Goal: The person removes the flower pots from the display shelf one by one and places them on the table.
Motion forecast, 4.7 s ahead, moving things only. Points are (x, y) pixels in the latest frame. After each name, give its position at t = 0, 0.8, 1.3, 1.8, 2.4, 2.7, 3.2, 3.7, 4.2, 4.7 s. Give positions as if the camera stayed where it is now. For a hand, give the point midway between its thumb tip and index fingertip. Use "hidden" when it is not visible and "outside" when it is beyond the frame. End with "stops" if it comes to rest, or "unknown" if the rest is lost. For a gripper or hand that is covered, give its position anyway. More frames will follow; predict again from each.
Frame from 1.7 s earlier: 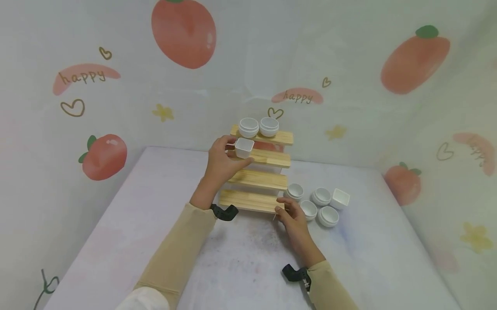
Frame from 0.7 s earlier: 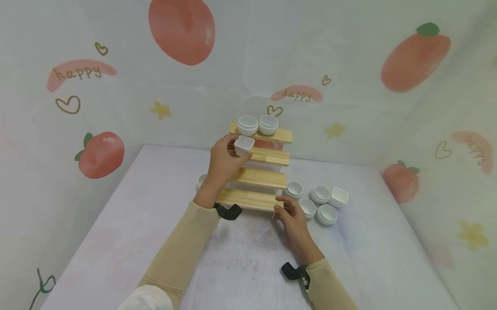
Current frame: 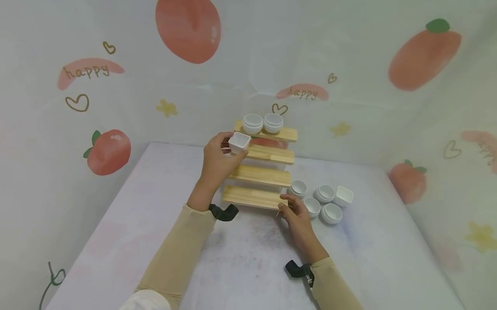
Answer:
small square white flower pot: (239, 142) (222, 144) (212, 150) (203, 153) (197, 159) (192, 161) (189, 166) (189, 169) (189, 173) (190, 175)
left hand: (239, 143) (222, 145) (212, 150) (203, 154) (194, 160) (189, 161) (185, 166) (185, 170) (185, 174) (185, 175)

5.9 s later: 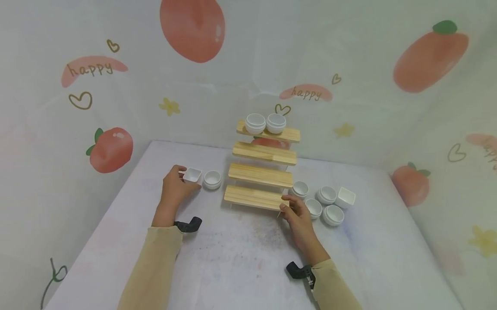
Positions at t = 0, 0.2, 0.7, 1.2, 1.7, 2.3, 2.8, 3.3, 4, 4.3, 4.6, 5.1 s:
left hand: (189, 177) (188, 176) (197, 167) (212, 147) (231, 132) (245, 128) (251, 126) (255, 123) (255, 123) (255, 124) (255, 124) (248, 126)

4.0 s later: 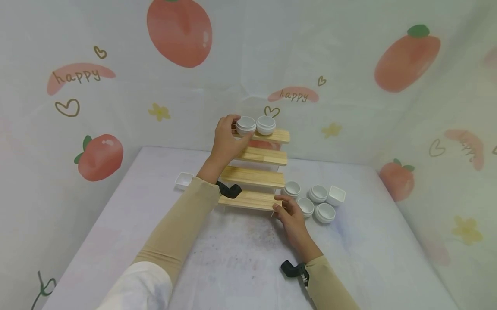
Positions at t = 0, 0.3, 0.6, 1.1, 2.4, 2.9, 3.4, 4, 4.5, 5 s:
small round white flower pot: (246, 126) (246, 127) (246, 127) (239, 128) (222, 132) (213, 135) (210, 138) (203, 143) (196, 149) (190, 156)
left hand: (245, 125) (245, 126) (245, 126) (238, 128) (220, 133) (211, 135) (207, 138) (200, 144) (192, 149) (186, 156)

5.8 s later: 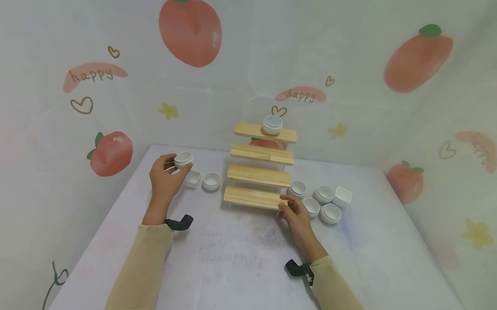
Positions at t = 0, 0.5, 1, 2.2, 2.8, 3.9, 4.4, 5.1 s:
small round white flower pot: (183, 160) (173, 162) (172, 165) (176, 173) stops
left hand: (179, 160) (167, 163) (167, 166) (170, 174) (172, 177) (173, 171) (181, 169) (193, 164)

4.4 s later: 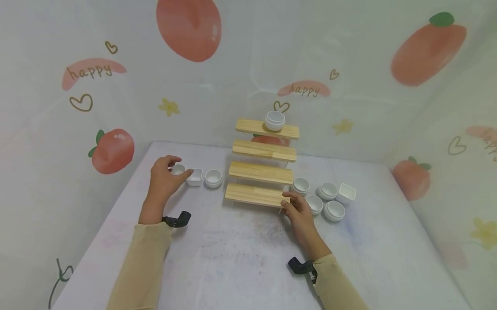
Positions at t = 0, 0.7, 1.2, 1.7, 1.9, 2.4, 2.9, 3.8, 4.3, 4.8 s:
left hand: (182, 167) (194, 161) (203, 146) (220, 137) (225, 135) (236, 132) (250, 129) (270, 119) (272, 117) (274, 118)

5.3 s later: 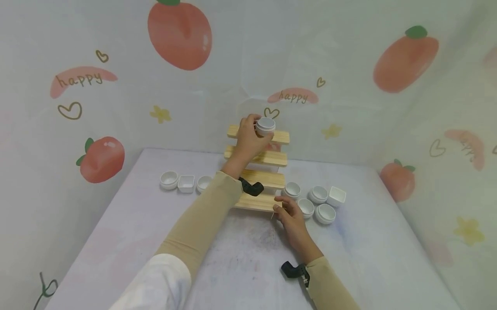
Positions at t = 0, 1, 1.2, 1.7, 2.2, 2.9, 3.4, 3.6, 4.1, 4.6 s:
small round white flower pot: (266, 127) (266, 127) (267, 127) (265, 126) (255, 129) (235, 145) (227, 152) (225, 155) (222, 158) (216, 162)
left hand: (265, 124) (264, 125) (265, 125) (263, 125) (254, 129) (232, 144) (225, 153) (222, 156) (218, 159) (213, 165)

